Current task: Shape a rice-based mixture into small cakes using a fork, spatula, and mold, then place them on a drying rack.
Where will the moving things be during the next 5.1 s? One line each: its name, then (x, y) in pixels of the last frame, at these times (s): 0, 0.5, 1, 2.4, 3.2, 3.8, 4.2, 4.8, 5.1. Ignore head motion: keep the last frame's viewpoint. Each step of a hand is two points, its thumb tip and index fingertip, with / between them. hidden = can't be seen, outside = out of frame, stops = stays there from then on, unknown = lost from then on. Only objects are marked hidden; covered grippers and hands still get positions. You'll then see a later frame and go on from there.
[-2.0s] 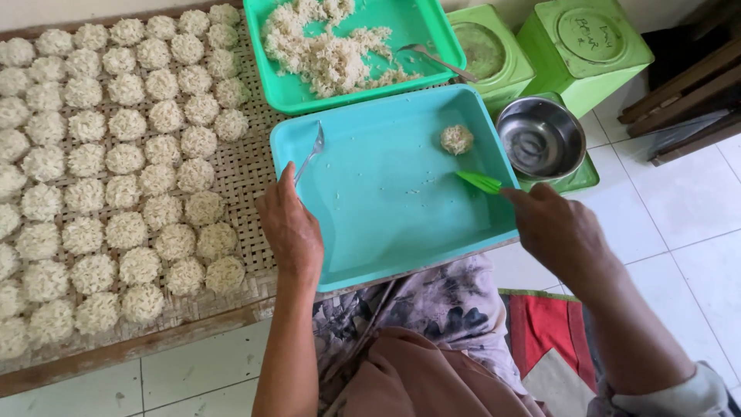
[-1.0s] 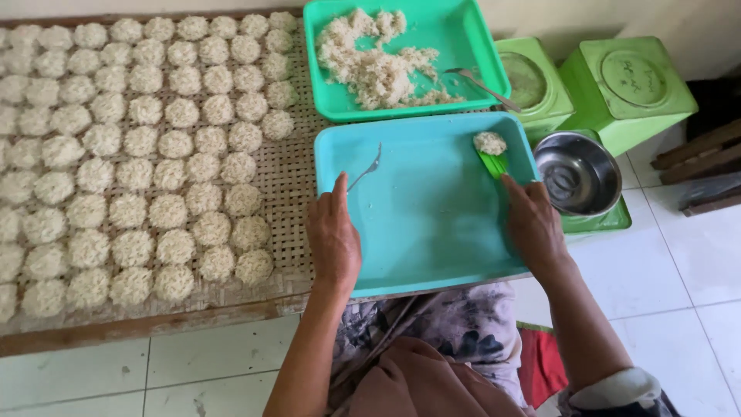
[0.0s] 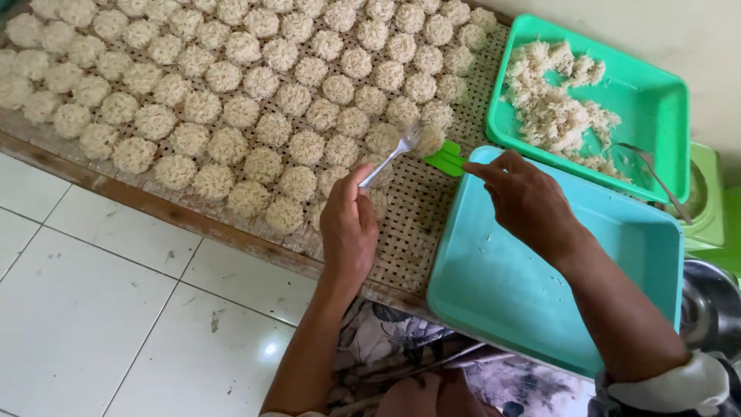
round rice cake: (427, 140) (409, 143) stops
green plastic spatula: (452, 162) (439, 152) (457, 141) (429, 146) (439, 130) (428, 137) (415, 135) (498, 251) (507, 260)
metal fork: (394, 154) (404, 163) (387, 177) (352, 168) (387, 153) (361, 149) (358, 164) (507, 222) (539, 246)
left hand: (360, 191)/(365, 159) (377, 192)/(389, 167) (359, 209)/(364, 184) (328, 202)/(335, 176) (363, 178)/(370, 162) (334, 178)/(341, 157) (325, 200)/(336, 175) (481, 287)/(486, 274) (502, 288)/(513, 290)
right hand: (491, 186)/(469, 169) (478, 169)/(458, 163) (510, 163)/(482, 150) (475, 154)/(455, 159) (487, 140)/(465, 140) (480, 139)/(456, 146) (449, 135)/(448, 140) (535, 305)/(540, 277) (556, 344)/(560, 306)

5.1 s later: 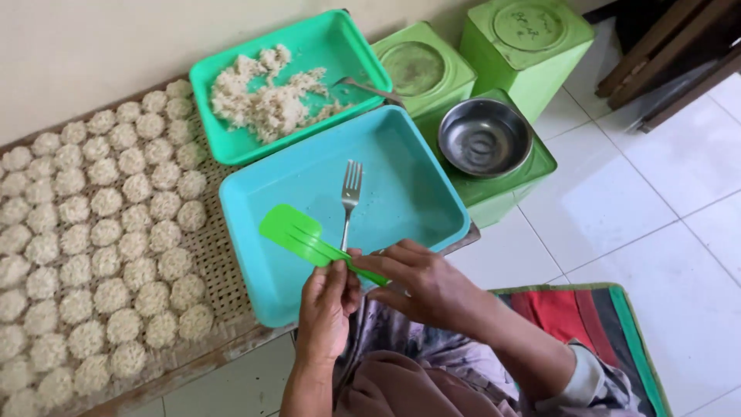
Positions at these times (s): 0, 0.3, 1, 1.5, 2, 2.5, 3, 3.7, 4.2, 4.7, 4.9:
green plastic spatula: (313, 246) (318, 245) (323, 240) (338, 241) (343, 240) (330, 245) (295, 268) (245, 276) stops
metal fork: (348, 208) (350, 212) (356, 211) (372, 213) (381, 213) (364, 217) (329, 234) (270, 245) stops
ring mold: hidden hidden (521, 165) (532, 154) (542, 152) (562, 142) (580, 127) (443, 220) (326, 282) (318, 287) (322, 282)
ring mold: hidden hidden (527, 164) (539, 153) (549, 151) (568, 143) (589, 129) (445, 223) (320, 283) (311, 283) (315, 246)
left hand: (339, 265)/(356, 257) (342, 264)/(358, 257) (347, 262)/(360, 257) (361, 263)/(375, 258) (365, 264)/(380, 261) (353, 267)/(365, 267) (321, 290)/(335, 288) (269, 294)/(285, 294) (264, 295)/(265, 271) stops
right hand: (377, 291)/(362, 258) (522, 141)/(519, 134) (536, 160)/(518, 149) (542, 143)/(535, 140) (554, 140)/(546, 132) (571, 127)/(564, 126) (573, 120)/(573, 108) (469, 214)/(435, 197) (326, 264)/(325, 256) (312, 267)/(314, 255) (319, 228)/(327, 221)

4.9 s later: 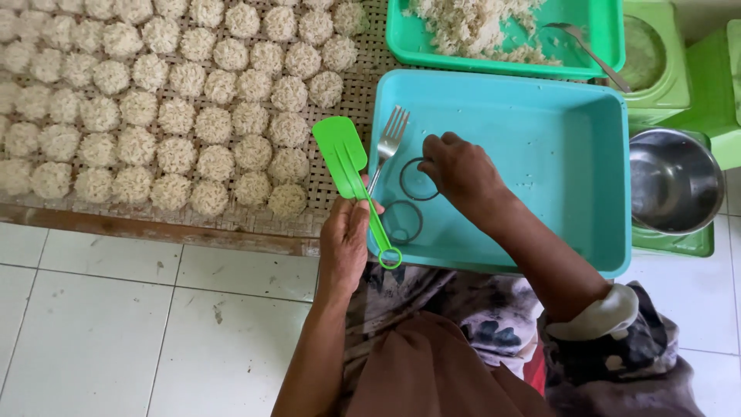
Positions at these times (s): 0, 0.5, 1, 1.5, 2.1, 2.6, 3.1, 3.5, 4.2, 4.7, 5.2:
green plastic spatula: (352, 182) (364, 153) outside outside outside outside outside outside outside outside outside
metal fork: (383, 158) (393, 144) (427, 35) outside outside outside outside outside outside outside outside
metal fork: (592, 52) (592, 52) (583, 40) (575, 29) (512, 3) outside outside outside outside outside outside
pile of rice mixture: (472, 23) (472, 23) (472, 23) (472, 23) (472, 23) (472, 23) (472, 23) (472, 23) (471, 6) outside (484, 23)
left hand: (363, 204)/(367, 181) (368, 189)/(378, 177) (401, 86)/(411, 101) (433, 21)/(445, 38) (489, 18)/(488, 38) (496, 15)/(486, 16) outside outside outside outside outside
right hand: (422, 164)/(433, 160) (418, 156)/(423, 149) (565, 13)/(559, 10) (599, 53)/(599, 37) (520, 13)/(505, 2) outside outside outside outside outside (623, 1)/outside

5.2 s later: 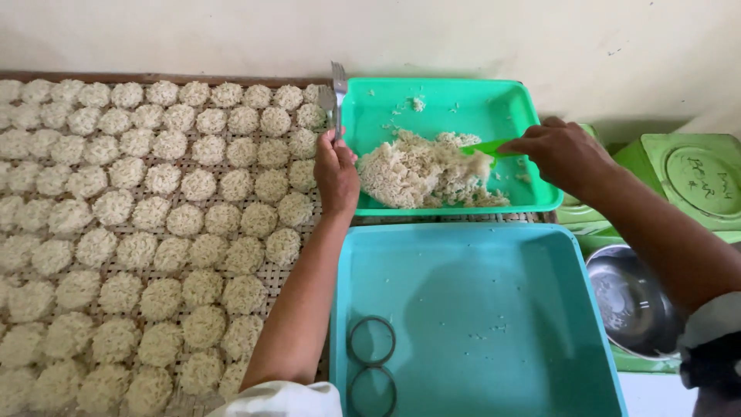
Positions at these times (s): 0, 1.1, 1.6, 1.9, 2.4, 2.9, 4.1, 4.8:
green plastic spatula: (492, 147) (490, 227) stops
metal fork: (339, 100) (334, 239) (328, 250) (332, 252) (333, 251) (330, 260) (314, 275) (322, 278)
metal fork: (328, 111) (319, 244) (314, 261) (319, 259) (318, 260) (316, 268) (299, 283) (308, 285)
pile of rice mixture: (424, 174) (391, 211) stops
left hand: (340, 142)/(344, 130) (315, 297)/(333, 278) (312, 313)/(329, 291) (317, 310)/(333, 290) (315, 313)/(331, 291) (319, 321)/(333, 300) (300, 337)/(317, 310) (309, 335)/(325, 313)
right hand: (537, 152)/(504, 148) (421, 180)/(416, 165) (440, 170)/(439, 149) (418, 188)/(418, 157) (439, 175)/(430, 149) (456, 184)/(455, 168) (398, 368)/(370, 359) (395, 362)/(385, 358)

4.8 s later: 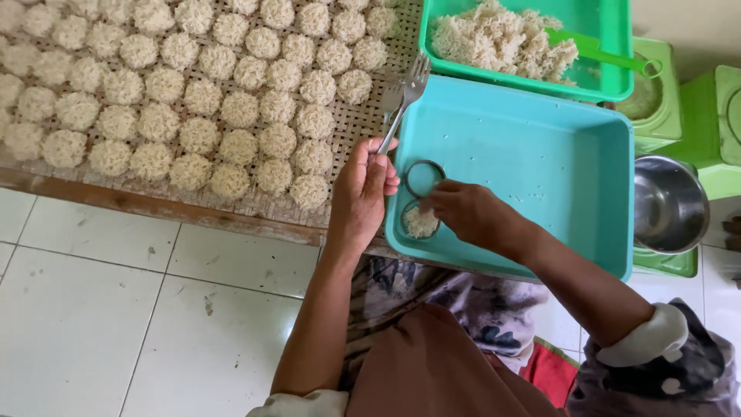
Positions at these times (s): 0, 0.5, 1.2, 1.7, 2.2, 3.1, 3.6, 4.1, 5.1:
metal fork: (404, 104) (409, 97) (408, 89) (411, 94) (411, 95) (392, 98) (396, 103) (399, 114) (400, 188)
metal fork: (389, 109) (394, 101) (393, 92) (396, 99) (396, 99) (378, 103) (381, 106) (384, 119) (492, 170)
left hand: (381, 156)/(395, 145) (384, 148)/(398, 139) (381, 136)/(396, 130) (385, 141)/(399, 135) (386, 142)/(399, 135) (369, 148)/(382, 139) (371, 152)/(386, 143) (378, 162)/(391, 152) (365, 226)/(372, 184)
right hand: (438, 218)/(429, 213) (439, 220)/(431, 214) (441, 56)/(438, 40) (486, 47)/(484, 30) (484, 51)/(483, 36) (429, 180)/(406, 177) (420, 170)/(419, 172) (434, 167)/(420, 155) (497, 166)/(499, 165)

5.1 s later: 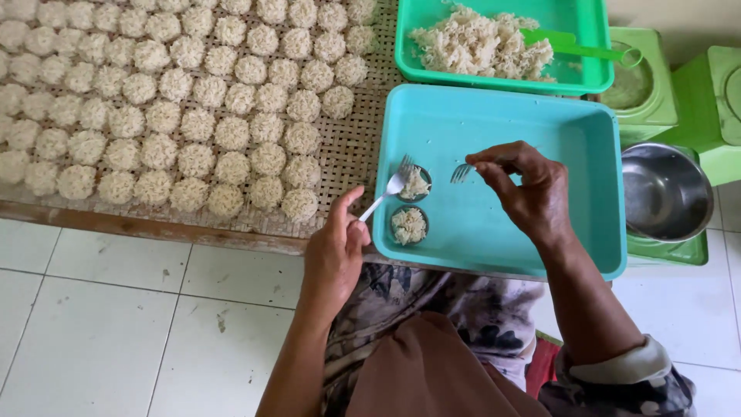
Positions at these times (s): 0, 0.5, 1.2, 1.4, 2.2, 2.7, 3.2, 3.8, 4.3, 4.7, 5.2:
metal fork: (388, 191) (401, 199) (405, 196) (407, 195) (406, 196) (408, 198) (404, 198) (407, 199) (410, 195) (395, 189) (395, 186)
metal fork: (472, 167) (474, 168) (463, 161) (458, 167) (475, 168) (473, 176) (473, 176) (461, 180) (463, 172) (460, 169) (456, 172)
left hand: (357, 229)/(362, 189) (379, 217)/(382, 208) (382, 218)/(385, 208) (390, 210)/(394, 201) (389, 210)/(392, 199) (389, 211)/(391, 203) (385, 213)/(386, 205) (393, 209)/(395, 202) (390, 212)/(392, 202) (378, 207)/(380, 200) (378, 204)/(380, 197)
right hand: (478, 163)/(478, 162) (469, 164)/(472, 159) (462, 158)/(466, 160) (458, 164)/(461, 164) (480, 162)/(481, 159) (475, 168)/(478, 167) (474, 168)/(476, 166) (463, 173)/(464, 174) (470, 169)/(466, 169) (467, 168)/(461, 168) (465, 173)/(455, 176)

